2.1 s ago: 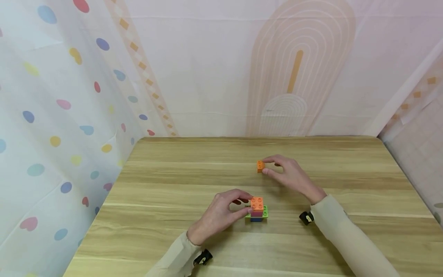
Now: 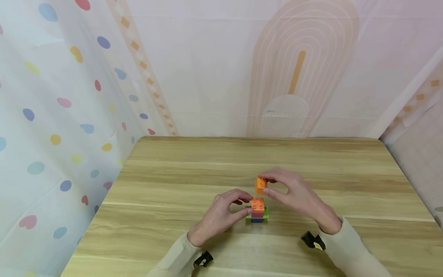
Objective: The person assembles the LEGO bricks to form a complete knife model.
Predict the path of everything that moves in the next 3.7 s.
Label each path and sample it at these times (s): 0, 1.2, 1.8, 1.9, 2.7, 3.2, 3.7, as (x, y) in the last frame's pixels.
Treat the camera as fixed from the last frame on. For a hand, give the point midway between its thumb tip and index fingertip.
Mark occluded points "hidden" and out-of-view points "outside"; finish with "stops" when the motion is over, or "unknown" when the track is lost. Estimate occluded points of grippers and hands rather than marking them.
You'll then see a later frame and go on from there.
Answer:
small orange LEGO brick: (261, 185) (258, 200) (257, 201) (257, 202) (257, 202) (260, 197) (261, 187)
left hand: (243, 205) (242, 203) (241, 200) (241, 200) (242, 200) (241, 200) (235, 196)
right hand: (251, 184) (245, 201) (245, 201) (245, 201) (245, 202) (250, 197) (252, 188)

